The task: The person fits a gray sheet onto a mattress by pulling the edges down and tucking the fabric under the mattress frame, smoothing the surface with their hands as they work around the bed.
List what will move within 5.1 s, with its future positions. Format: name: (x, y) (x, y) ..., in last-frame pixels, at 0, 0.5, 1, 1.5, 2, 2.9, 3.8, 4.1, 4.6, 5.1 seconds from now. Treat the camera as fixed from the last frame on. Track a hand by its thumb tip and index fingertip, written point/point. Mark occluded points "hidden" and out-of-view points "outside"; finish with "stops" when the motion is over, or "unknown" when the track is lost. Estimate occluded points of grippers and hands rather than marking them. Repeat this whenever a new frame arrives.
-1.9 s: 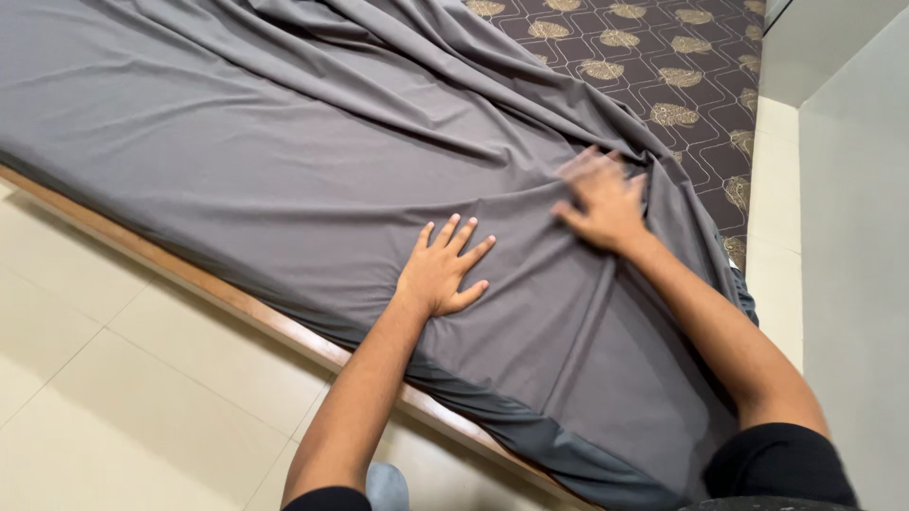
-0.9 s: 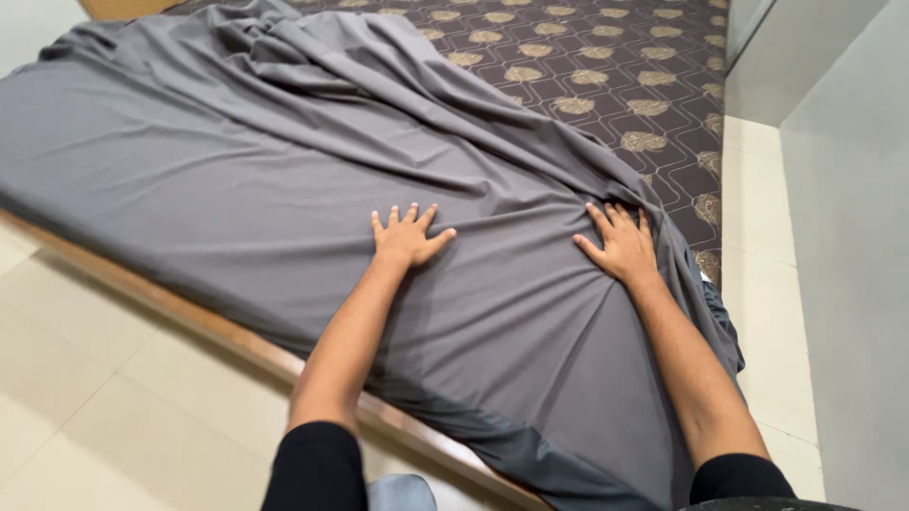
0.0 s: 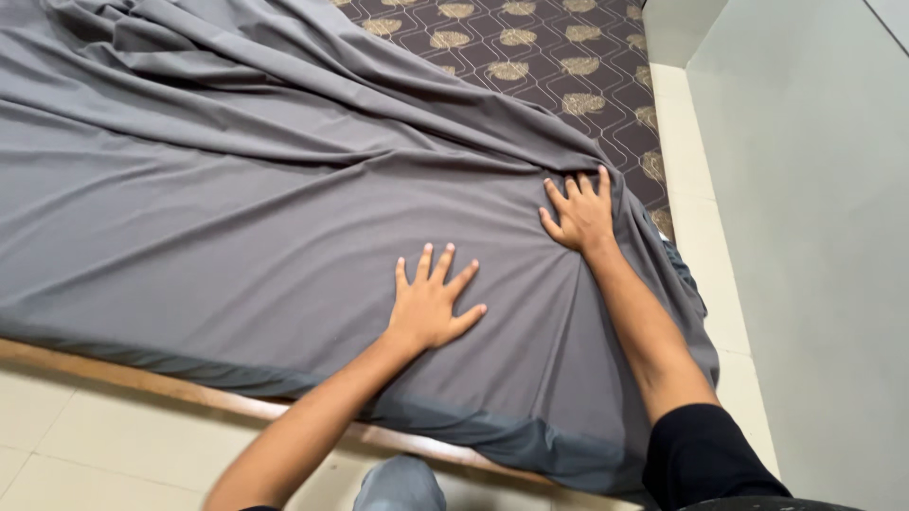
gray fitted sheet: (341, 213) (374, 232) (405, 233) (386, 237) (364, 243) (357, 238) (330, 246) (336, 243) stops
left hand: (482, 311)/(474, 261) (478, 307)/(470, 260) (474, 304)/(461, 266) (540, 494)/(543, 479) (516, 496)/(516, 479) (478, 493)/(492, 474) (466, 471)/(472, 457) (472, 488)/(468, 478) (484, 483)/(480, 468) (475, 502)/(468, 464)
right hand: (540, 210)/(547, 180) (567, 350)/(579, 305) (704, 391)/(705, 401) (670, 476)/(684, 460) (598, 499)/(658, 471) outside/(632, 477) (587, 485)/(580, 475) (619, 504)/(624, 496) (579, 492)/(575, 479) outside/(589, 481)

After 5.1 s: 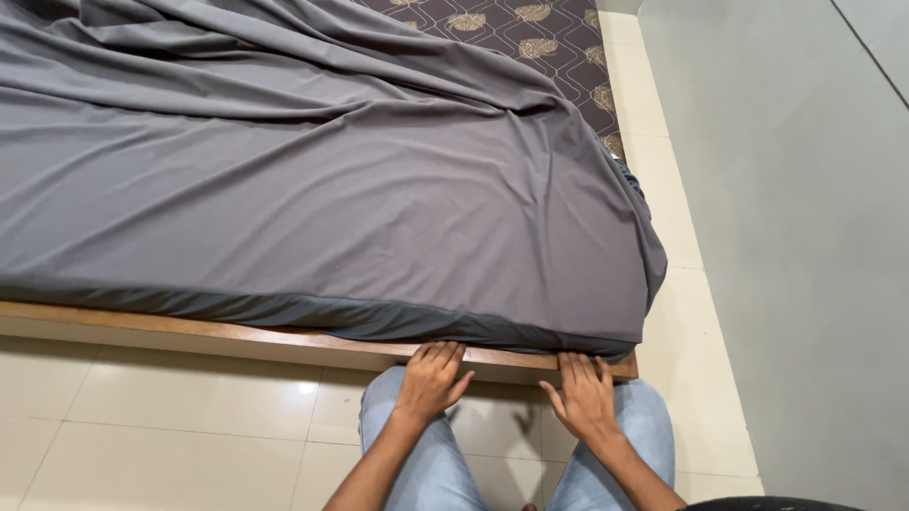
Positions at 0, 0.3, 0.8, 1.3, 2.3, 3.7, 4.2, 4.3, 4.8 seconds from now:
gray fitted sheet: (334, 170) (329, 169) (313, 169) (300, 174) (288, 172) (299, 169) (287, 163) (282, 159) (261, 160)
left hand: (470, 372)/(461, 343) (462, 374)/(463, 352) (428, 365)/(418, 333) (382, 365)/(371, 341) (385, 344)/(379, 334) (373, 371)/(365, 332) (381, 276)/(362, 237) (373, 268)/(349, 227) (311, 227)/(267, 192)
right hand: (545, 377)/(563, 352) (544, 374)/(563, 347) (466, 381)/(479, 339) (481, 377)/(498, 340) (453, 346)/(448, 338) (474, 377)/(486, 338) (458, 305)/(453, 264) (469, 280)/(465, 242) (485, 255)/(488, 219)

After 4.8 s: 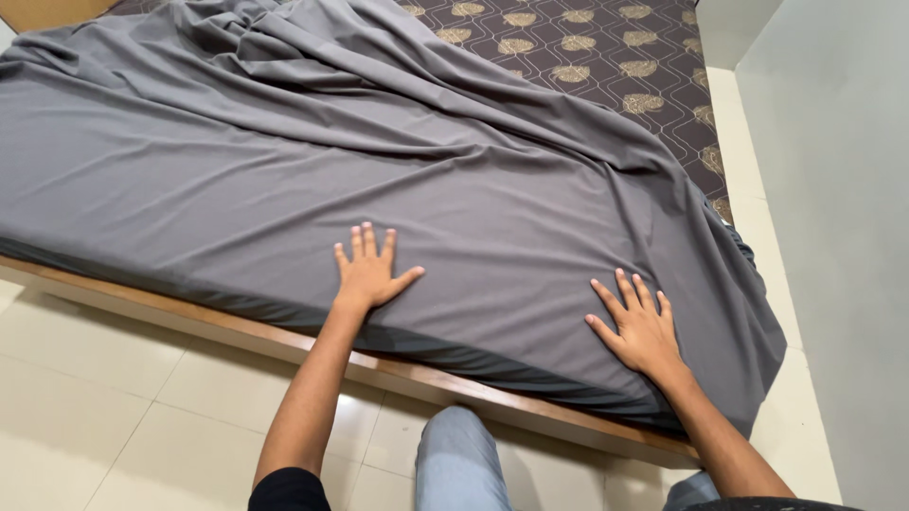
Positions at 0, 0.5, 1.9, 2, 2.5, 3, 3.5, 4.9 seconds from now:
gray fitted sheet: (384, 199) (425, 192) (449, 203) (454, 203) (483, 210) (486, 213) (451, 207) (487, 231)
left hand: (415, 266)/(378, 227) (410, 181)/(380, 158) (521, 295)/(511, 250) (520, 294)/(510, 250) (513, 294)/(507, 251) (509, 292)/(503, 249) (507, 292)/(497, 249) (573, 374)/(546, 345)
right hand: (590, 320)/(596, 282) (592, 316)/(599, 275) (723, 277)/(732, 282) (729, 289)/(738, 292) (762, 329)/(781, 327) (728, 445)/(745, 398) (743, 441)/(746, 388) (667, 396)/(665, 325)

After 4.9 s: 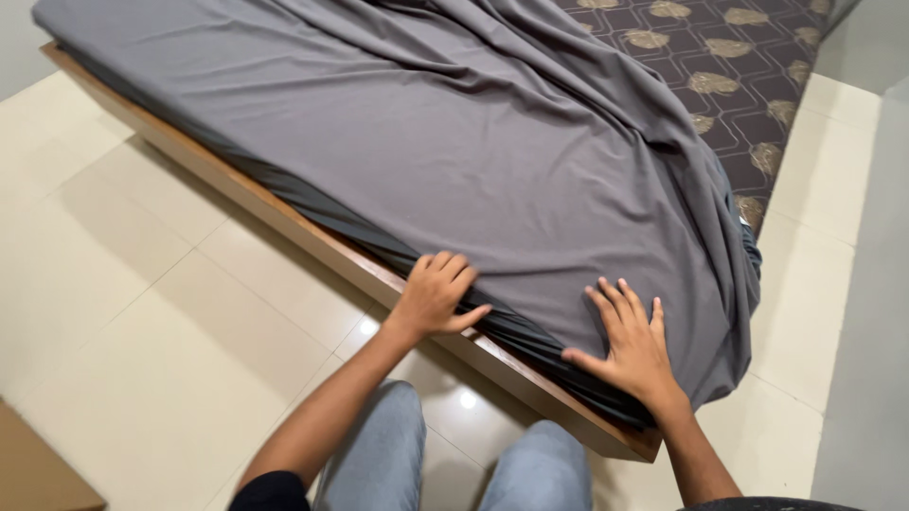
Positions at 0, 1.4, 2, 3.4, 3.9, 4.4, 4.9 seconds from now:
gray fitted sheet: (447, 149) (409, 130) (406, 126) (389, 129) (392, 125) (388, 122) (380, 125)
left hand: (488, 302)/(472, 269) (437, 324)/(445, 321) (429, 339)/(446, 331) (410, 311)/(413, 303) (414, 324)/(428, 308) (416, 325)/(434, 309) (356, 290)/(355, 254)
right hand: (566, 350)/(593, 288) (559, 346)/(569, 337) (489, 371)/(490, 349) (515, 378)/(528, 375) (485, 398)/(525, 370) (434, 360)/(453, 321) (418, 375)/(450, 334)

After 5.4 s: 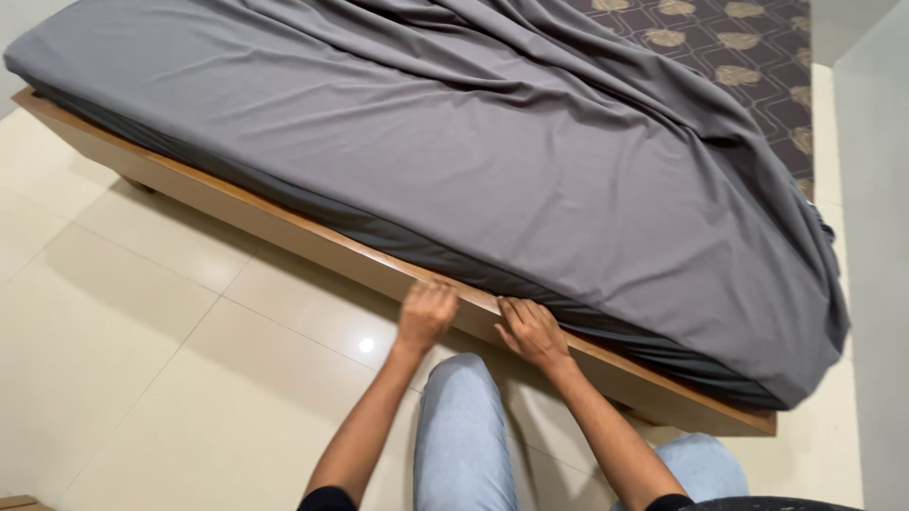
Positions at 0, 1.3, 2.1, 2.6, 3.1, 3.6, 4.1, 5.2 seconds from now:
gray fitted sheet: (462, 149) (502, 156) (537, 147) (549, 147) (558, 157) (541, 167) (560, 162) (459, 141)
left hand: (453, 297)/(454, 284) (540, 340)/(555, 323) (578, 364)/(597, 348) (628, 373)/(643, 358) (626, 373)/(643, 359) (659, 381)/(671, 366) (626, 276)/(603, 236) (539, 247)/(518, 207)
right hand: (499, 325)/(503, 297) (689, 398)/(684, 376) (754, 409)/(765, 407) (813, 414)/(813, 418) (796, 410)/(804, 405) (759, 412)/(772, 399) (866, 377)/(876, 362) (667, 260)/(688, 229)

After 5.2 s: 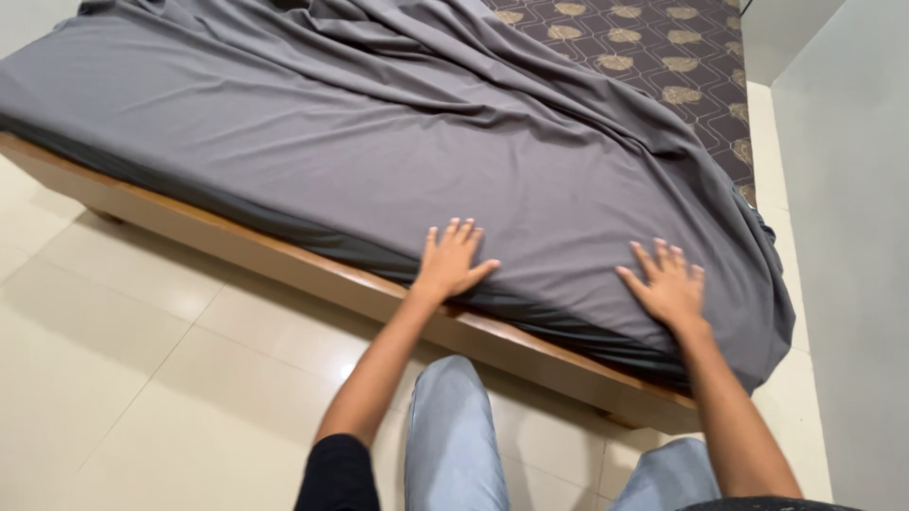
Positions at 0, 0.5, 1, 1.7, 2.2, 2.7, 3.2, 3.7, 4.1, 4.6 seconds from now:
gray fitted sheet: (412, 163) (450, 154) (464, 147) (458, 152) (444, 146) (428, 162) (420, 157) (409, 166) (419, 163) (430, 155)
left hand: (493, 263)/(473, 225) (489, 216)/(456, 179) (593, 242)/(581, 217) (515, 215)/(505, 180) (514, 219)/(501, 198) (545, 355)/(546, 336) (426, 303)/(425, 297) (429, 307)/(424, 295) (435, 308)/(434, 304) (500, 349)/(504, 325)
right hand: (616, 271)/(634, 241) (630, 280)/(647, 249) (632, 282)/(649, 251) (566, 298)/(574, 260) (650, 303)/(667, 272) (656, 300)/(671, 270) (533, 344)/(520, 326) (558, 357)/(553, 344) (529, 371)/(540, 343) (584, 386)/(588, 359)

